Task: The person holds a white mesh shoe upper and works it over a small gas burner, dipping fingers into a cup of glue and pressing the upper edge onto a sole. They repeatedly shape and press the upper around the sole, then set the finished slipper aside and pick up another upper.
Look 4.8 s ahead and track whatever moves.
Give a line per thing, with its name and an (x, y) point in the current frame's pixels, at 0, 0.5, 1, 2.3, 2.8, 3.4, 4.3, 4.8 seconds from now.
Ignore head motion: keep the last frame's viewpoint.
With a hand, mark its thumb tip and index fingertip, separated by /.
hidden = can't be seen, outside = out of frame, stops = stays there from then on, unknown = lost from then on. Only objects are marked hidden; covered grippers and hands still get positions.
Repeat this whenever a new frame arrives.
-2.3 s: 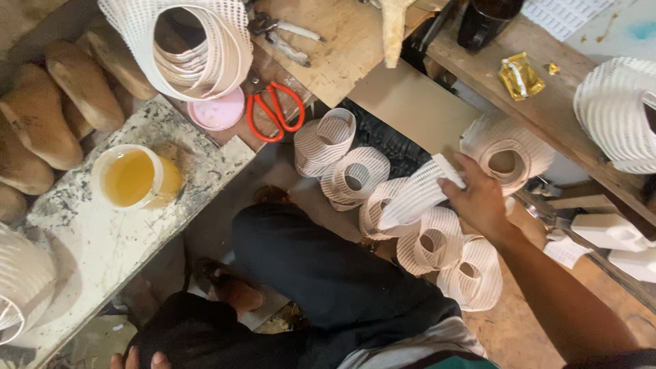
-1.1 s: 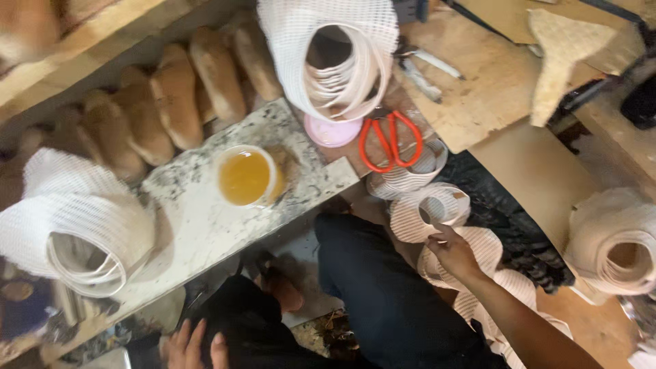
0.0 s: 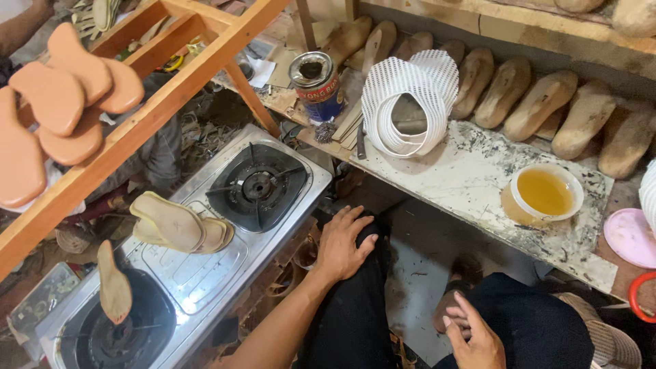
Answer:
white mesh shoe upper with tan heel strip: (408, 103) (408, 103) (408, 103) (408, 151) (422, 307) (393, 316) (383, 324) (398, 302)
left hand: (374, 238)/(369, 218) (428, 330)/(432, 272) (472, 335)/(483, 313) (394, 209)/(392, 209) (417, 317)/(409, 298) (421, 337)/(431, 329) (425, 337)/(438, 338) (426, 325)/(440, 327)
right hand: (436, 309)/(450, 281) (456, 314)/(466, 279) (491, 301)/(477, 276) (444, 270)/(452, 251) (437, 286)/(452, 261) (411, 308)/(426, 274) (455, 297)/(434, 280) (435, 306)/(430, 289)

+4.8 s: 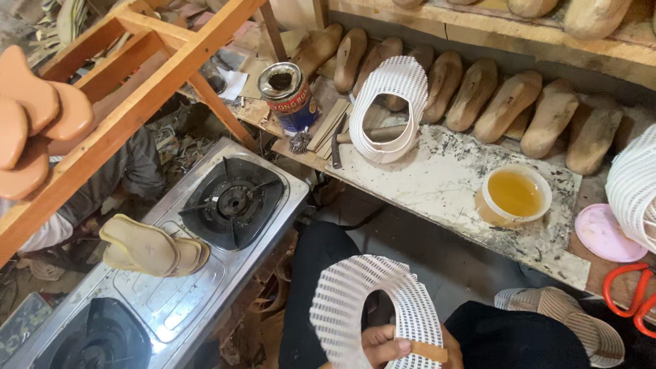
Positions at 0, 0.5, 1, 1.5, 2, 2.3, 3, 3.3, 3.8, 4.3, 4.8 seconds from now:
white mesh shoe upper with tan heel strip: (375, 316) (333, 304) (295, 332) (363, 334) (406, 351) (348, 334) (292, 338) (369, 350) (372, 365) (297, 346) (352, 360)
left hand: (404, 339)/(419, 339) (360, 317)/(375, 317) (341, 326)/(356, 322) (370, 313)/(381, 299) (380, 321)/(396, 313) (355, 313)/(368, 302) (346, 319)/(363, 318) (373, 315)/(386, 313) (373, 326)/(386, 322) (348, 325)/(363, 331) (363, 316)/(374, 315)
right hand: (413, 318)/(409, 299) (502, 278)/(512, 261) (502, 239)/(523, 226) (424, 348)/(417, 317) (430, 366)/(421, 344) (474, 312)/(464, 287) (483, 262)/(494, 260) (423, 357)/(417, 329) outside/(411, 351) (495, 245)/(518, 216) (464, 304)/(471, 294)

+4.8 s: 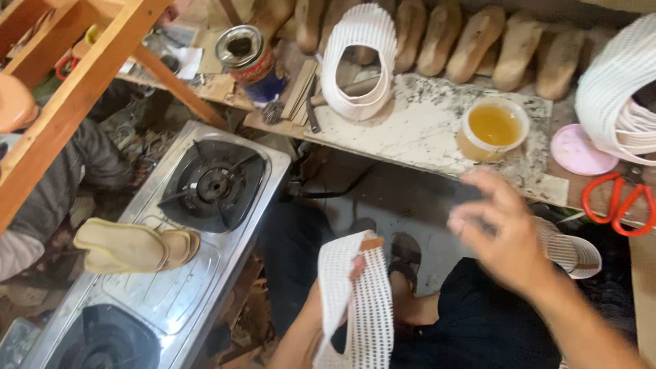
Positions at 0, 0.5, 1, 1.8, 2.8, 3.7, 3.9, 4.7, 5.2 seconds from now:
white mesh shoe upper with tan heel strip: (356, 301) (379, 317) (358, 306) (322, 300) (348, 306) (332, 300) (329, 298) (354, 308) (331, 301)
left hand: (360, 260)/(371, 259) (387, 277)/(400, 262) (364, 256)/(375, 244) (329, 254)/(347, 254) (355, 260)/(370, 259) (361, 282)/(373, 285) (355, 277)/(369, 279) (378, 278)/(395, 284) (352, 259)/(368, 261)
right hand: (454, 226)/(459, 215) (428, 296)/(408, 279) (420, 299)/(406, 284) (465, 150)/(483, 122) (413, 283)/(389, 273) (454, 162)/(474, 132) (464, 158)/(483, 134) (412, 305)/(398, 285) (414, 300)/(405, 272)

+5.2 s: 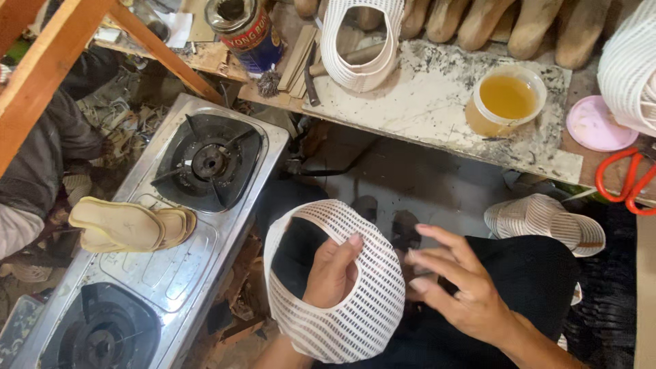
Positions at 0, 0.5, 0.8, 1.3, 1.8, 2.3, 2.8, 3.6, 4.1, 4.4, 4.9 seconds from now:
white mesh shoe upper with tan heel strip: (335, 282) (344, 289) (334, 285) (345, 277) (358, 288) (353, 288) (340, 280) (331, 285) (342, 299) (344, 301) (337, 303)
left hand: (357, 239)/(374, 241) (372, 271)/(389, 281) (365, 267)/(382, 275) (373, 253)/(389, 260) (388, 269)/(406, 272) (386, 271)/(402, 272) (370, 258)/(382, 265) (365, 256)/(382, 250) (379, 279)/(395, 274) (383, 286)/(398, 281) (378, 278)/(388, 270)
right hand: (422, 281)/(414, 253) (475, 146)/(496, 112) (494, 116)/(511, 92) (485, 154)/(493, 150) (441, 269)/(420, 252) (421, 271)/(412, 229) (474, 117)/(495, 85) (438, 241)/(431, 215) (427, 268)/(405, 256) (423, 263)/(399, 255) (412, 262)/(403, 220)

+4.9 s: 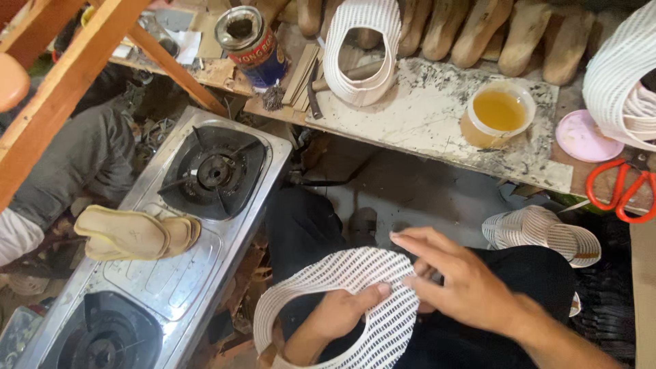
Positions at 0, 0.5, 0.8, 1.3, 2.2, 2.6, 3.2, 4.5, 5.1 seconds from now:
white mesh shoe upper with tan heel strip: (340, 311) (333, 303) (332, 303) (343, 315) (332, 291) (341, 287) (369, 290) stops
left hand: (381, 285)/(391, 277) (366, 277)/(376, 268) (370, 276)/(382, 266) (387, 301)/(400, 292) (330, 248)/(344, 250) (343, 253)/(357, 257) (382, 274)/(401, 262) (378, 265)/(387, 266) (377, 266)/(383, 263)
right hand: (415, 268)/(405, 227) (469, 143)/(489, 118) (449, 216)/(449, 201) (428, 279)/(408, 263) (460, 204)/(454, 182) (471, 144)/(494, 119) (424, 249)/(415, 222) (409, 278)/(412, 230) (469, 150)/(491, 121)

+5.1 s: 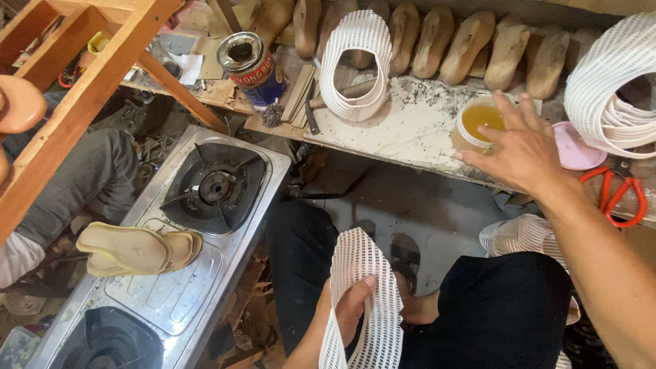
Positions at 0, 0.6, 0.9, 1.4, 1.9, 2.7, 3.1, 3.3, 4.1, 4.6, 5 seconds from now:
white mesh shoe upper with tan heel strip: (361, 302) (364, 298) (373, 308) (361, 303) (357, 296) (352, 298) (352, 285) (360, 287) (357, 288) (364, 315) (348, 297)
left hand: (372, 275)/(378, 272) (379, 273)/(387, 265) (392, 292)/(399, 279) (376, 276)/(383, 267) (360, 259)/(369, 257) (366, 277)/(372, 281) (374, 266)/(386, 277) (384, 269)/(398, 276) (374, 261)/(384, 265) (366, 280)/(376, 276) (370, 268)/(374, 262)
right hand: (457, 161)/(477, 133) (420, 285)/(407, 259) (422, 284)/(408, 268) (428, 296)/(409, 287) (408, 300)/(402, 272) (457, 161)/(475, 137) (426, 263)/(420, 237) (418, 286)/(402, 260) (407, 301)/(404, 265) (459, 179)/(472, 153) (473, 156)/(488, 158)

